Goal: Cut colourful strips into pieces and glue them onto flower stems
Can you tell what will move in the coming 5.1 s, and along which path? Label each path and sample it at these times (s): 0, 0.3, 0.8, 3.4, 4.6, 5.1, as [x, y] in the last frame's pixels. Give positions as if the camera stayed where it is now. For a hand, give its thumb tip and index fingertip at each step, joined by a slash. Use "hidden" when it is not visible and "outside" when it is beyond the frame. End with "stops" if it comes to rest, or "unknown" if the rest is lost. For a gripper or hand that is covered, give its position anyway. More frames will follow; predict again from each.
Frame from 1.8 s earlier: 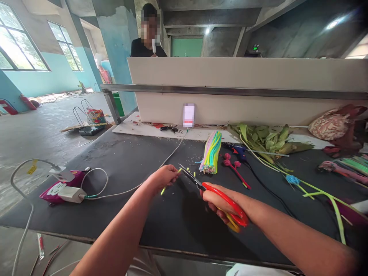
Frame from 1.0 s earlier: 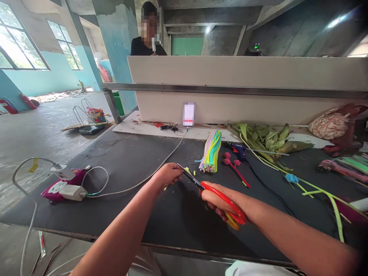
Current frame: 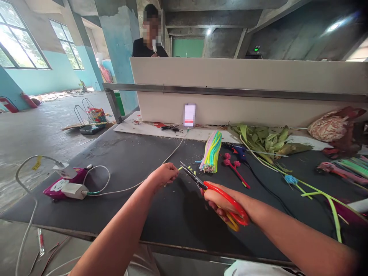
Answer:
right hand: [204, 182]/[204, 198] [203, 183]/[202, 199] [202, 186]/[202, 200] [199, 190]/[202, 196] [201, 187]/[201, 196] [200, 188]/[203, 196]

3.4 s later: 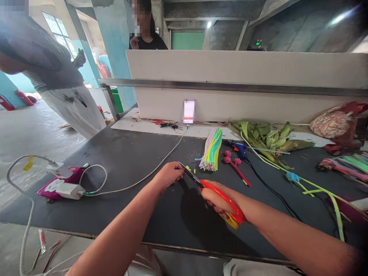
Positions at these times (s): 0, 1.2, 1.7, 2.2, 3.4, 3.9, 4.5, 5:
left hand: [183, 173]/[183, 174] [183, 171]/[182, 172] [183, 171]/[182, 173] [183, 170]/[182, 172] [183, 171]/[178, 166] [184, 171]/[181, 168] [178, 164]/[177, 167] [184, 173]/[184, 174]

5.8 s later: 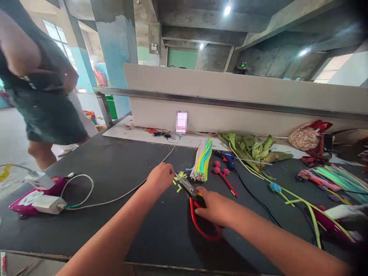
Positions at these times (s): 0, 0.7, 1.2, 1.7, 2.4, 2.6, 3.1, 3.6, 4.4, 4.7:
red and yellow scissors: [198, 205] [205, 208] stops
light blue pipe cleaner: hidden [186, 175] [170, 204] [188, 218] [178, 217] [183, 207] [185, 199] [184, 199] stops
left hand: [170, 175]/[174, 177] [174, 184]/[175, 192] [118, 195]/[112, 206] [148, 182]/[150, 191] [159, 170]/[157, 174] [162, 168]/[159, 172] [162, 174]/[160, 178] [165, 177]/[165, 178] [167, 173]/[166, 176] [171, 176]/[168, 177]
right hand: [198, 208]/[196, 194] [197, 175]/[192, 168] [177, 169]/[170, 174] [169, 193]/[168, 193] [164, 188]/[164, 189] [167, 178]/[166, 179] [173, 176]/[173, 178] stops

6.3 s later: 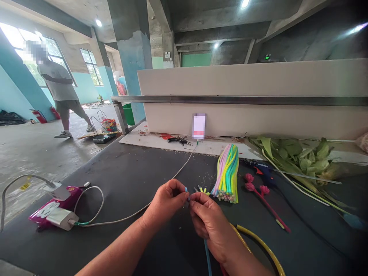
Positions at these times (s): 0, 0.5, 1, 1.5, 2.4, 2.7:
light blue pipe cleaner: [205, 242] [207, 240] [206, 238] [208, 245] [216, 250] [215, 250]
left hand: [187, 194]/[183, 194] [189, 195]/[186, 195] [189, 189]/[187, 195] [186, 195]/[188, 199] [186, 220]/[184, 218] [185, 213]/[183, 212]
right hand: [189, 198]/[192, 202] [192, 195]/[195, 199] [192, 195]/[195, 199] [185, 199]/[188, 207] [189, 205]/[193, 209] [189, 204]/[194, 210]

